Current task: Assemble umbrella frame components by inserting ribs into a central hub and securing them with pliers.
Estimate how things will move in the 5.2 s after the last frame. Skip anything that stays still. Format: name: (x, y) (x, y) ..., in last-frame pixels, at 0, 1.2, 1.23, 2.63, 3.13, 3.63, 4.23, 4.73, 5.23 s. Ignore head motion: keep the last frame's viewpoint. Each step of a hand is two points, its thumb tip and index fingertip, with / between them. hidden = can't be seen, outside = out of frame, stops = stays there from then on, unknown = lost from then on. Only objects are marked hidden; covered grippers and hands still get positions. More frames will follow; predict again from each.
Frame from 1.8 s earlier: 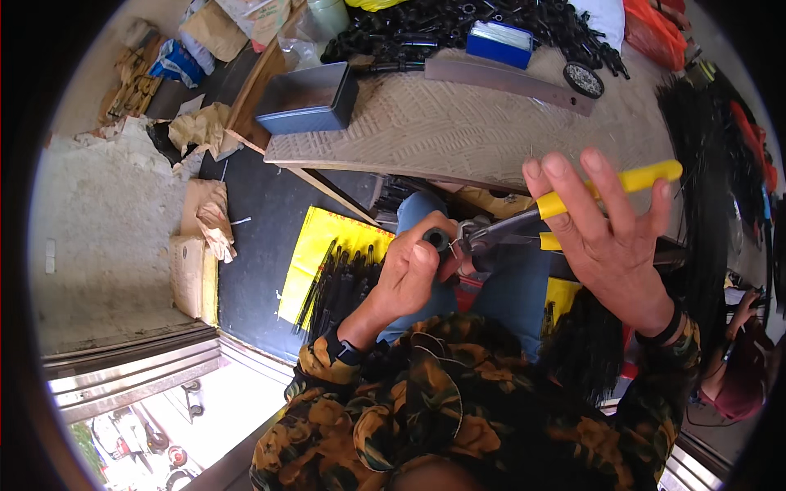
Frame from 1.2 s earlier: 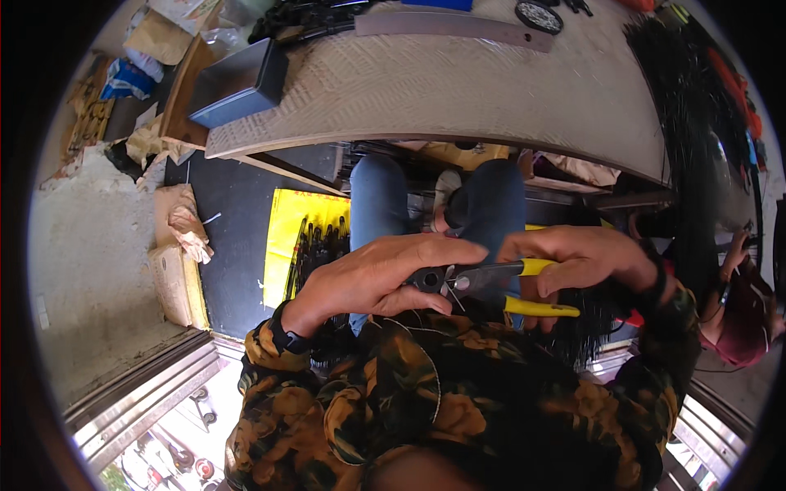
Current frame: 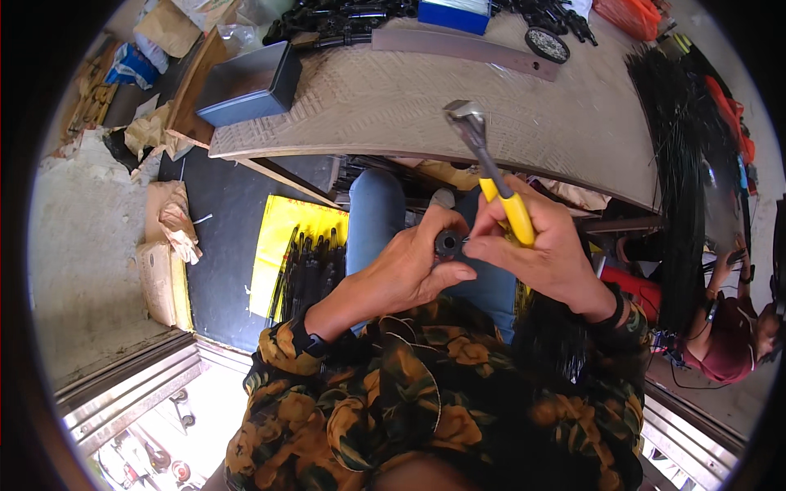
yellow-handled pliers: (489, 176) (536, 210) (536, 210) (495, 233) (528, 167) (555, 39) (560, 33) (478, 185) (551, 207)
umbrella frame with black hub: (448, 244) (435, 219) (435, 219) (422, 234) (392, 194) (386, 190) (382, 190) (421, 226) (426, 233)
left hand: (474, 279)/(457, 224) (466, 249)/(459, 187) (466, 249)/(460, 186) (456, 270)/(453, 214) (381, 199)/(420, 178) (377, 188)/(414, 181) (373, 186)/(415, 187) (415, 229)/(445, 226) (413, 239)/(447, 225)
right hand: (472, 253)/(486, 233) (535, 185)/(534, 173) (536, 185)/(534, 174) (533, 243)/(513, 216) (514, 194)/(504, 192) (560, 56)/(572, 57) (549, 64)/(546, 67) (453, 238)/(458, 218) (430, 249)/(447, 233)

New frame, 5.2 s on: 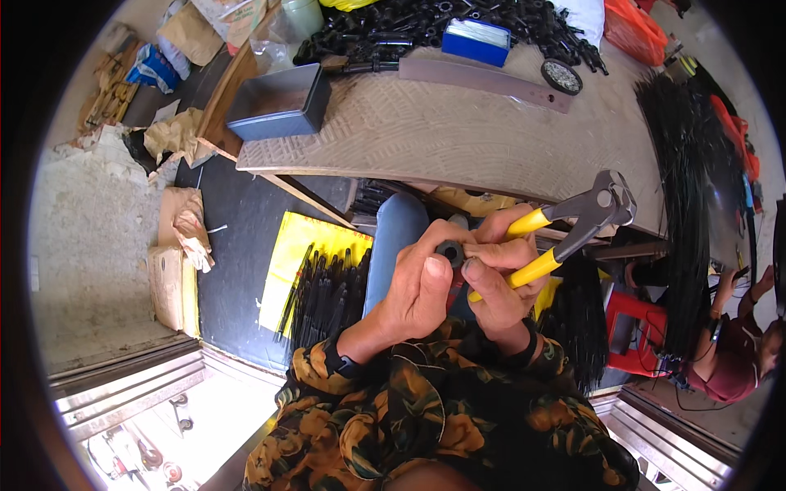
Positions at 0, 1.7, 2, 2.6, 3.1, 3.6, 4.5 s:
yellow-handled pliers: (562, 233) (504, 216) (502, 216) (491, 205) (450, 215) (472, 230) (486, 230)
umbrella frame with black hub: (450, 255) (389, 228) (388, 231) (389, 228) (394, 225) (335, 224) (399, 226)
left hand: (440, 260)/(468, 249) (396, 237)/(435, 233) (396, 237)/(434, 232) (397, 237)/(433, 230) (406, 239)/(438, 226) (346, 237)/(404, 232) (393, 237)/(430, 217)
right hand: (452, 271)/(468, 256) (434, 245)/(429, 238) (434, 252)/(435, 239) (433, 248)/(445, 240) (440, 247)/(444, 230) (500, 247)/(484, 227) (519, 237)/(522, 214)

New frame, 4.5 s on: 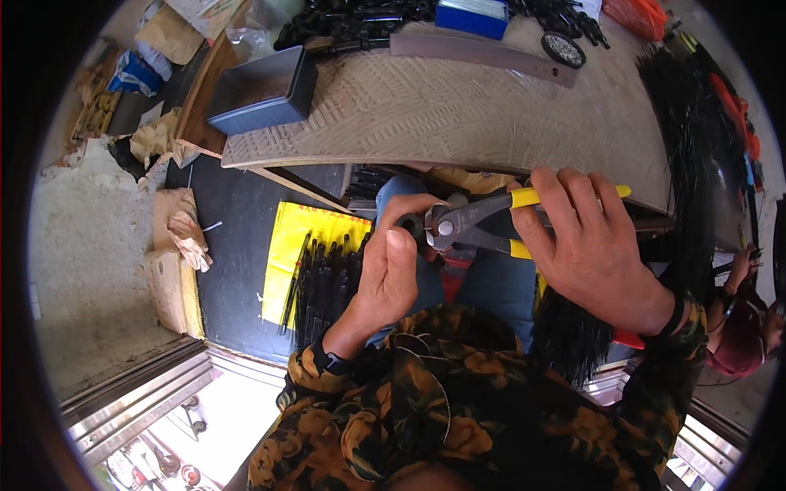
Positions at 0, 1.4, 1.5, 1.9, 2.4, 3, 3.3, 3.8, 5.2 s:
yellow-handled pliers: (501, 218) (599, 129) (594, 120) (599, 137) stops
umbrella frame with black hub: (410, 230) (193, 322) (194, 337) (296, 269) (309, 254) (309, 254) (309, 254) (309, 254) hidden
bunch of black umbrella ribs: hidden hidden hidden hidden hidden hidden (682, 131) (695, 121) (647, 222)
left hand: (400, 233)/(437, 206) (118, 439)/(88, 369) (138, 476)/(115, 425) (306, 257)/(289, 243) (329, 260)/(325, 250) (371, 237)/(366, 221) (358, 256)/(353, 241) (370, 256)/(364, 239) unknown
right hand: (535, 224)/(538, 199) (598, 141)/(604, 125) (598, 137)/(603, 121) (650, 159)/(663, 146) (676, 138)/(699, 145) (684, 130)/(691, 144) (669, 137)/(675, 139) (690, 114)/(691, 124) (648, 127)/(622, 126)

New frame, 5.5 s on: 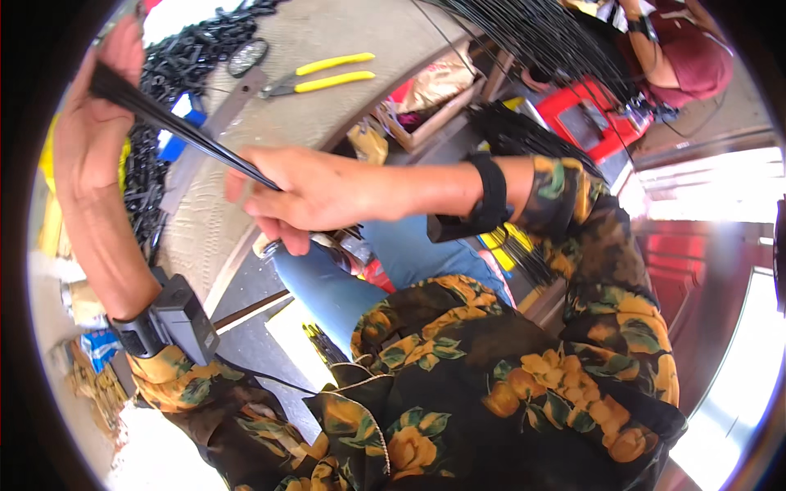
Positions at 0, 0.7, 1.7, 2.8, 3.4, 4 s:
bunch of black umbrella ribs: (221, 153) (182, 109) (116, 186) (128, 154) (143, 145) (161, 251)
right hand: (250, 214)/(241, 200) (176, 112)/(170, 109) unknown

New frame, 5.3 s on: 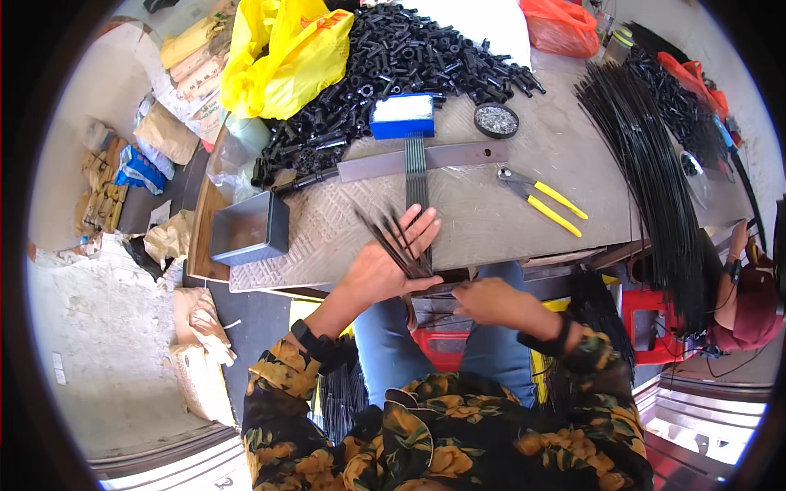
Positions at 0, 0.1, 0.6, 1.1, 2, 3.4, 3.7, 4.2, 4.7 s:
bunch of black umbrella ribs: (418, 221) (406, 228) (423, 221) (425, 221) (421, 237) (422, 231) (425, 230) (426, 240) (422, 252)
left hand: (435, 280)/(438, 223) (419, 284)/(423, 226) (429, 271)/(434, 215) (424, 289)/(436, 217) (415, 274)/(431, 213) (411, 264)/(433, 213) (420, 278)/(434, 213) (433, 283)/(436, 217) (425, 302)/(432, 232)
right hand: (452, 313)/(450, 299) (473, 306)/(465, 284) (406, 106)/(408, 105) (413, 95)/(409, 95) (444, 138)/(435, 135) (452, 134)/(449, 128) (445, 133)/(442, 132) (413, 107)/(417, 104) (452, 141)/(440, 138)

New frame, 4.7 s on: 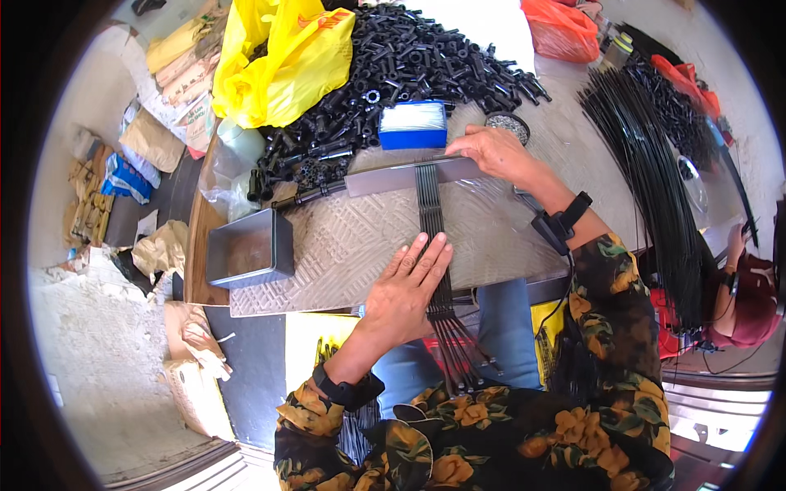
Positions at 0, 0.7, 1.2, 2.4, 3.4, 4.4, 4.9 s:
bunch of black umbrella ribs: (437, 270) hidden hidden (435, 247) (463, 307) (459, 291) (454, 305)
right hand: (464, 153)/(452, 149) (462, 156)/(450, 155) (460, 153)/(447, 154) (433, 117)/(434, 117) (551, 289)/(534, 293) (546, 292)/(544, 284) (513, 311)/(506, 306)

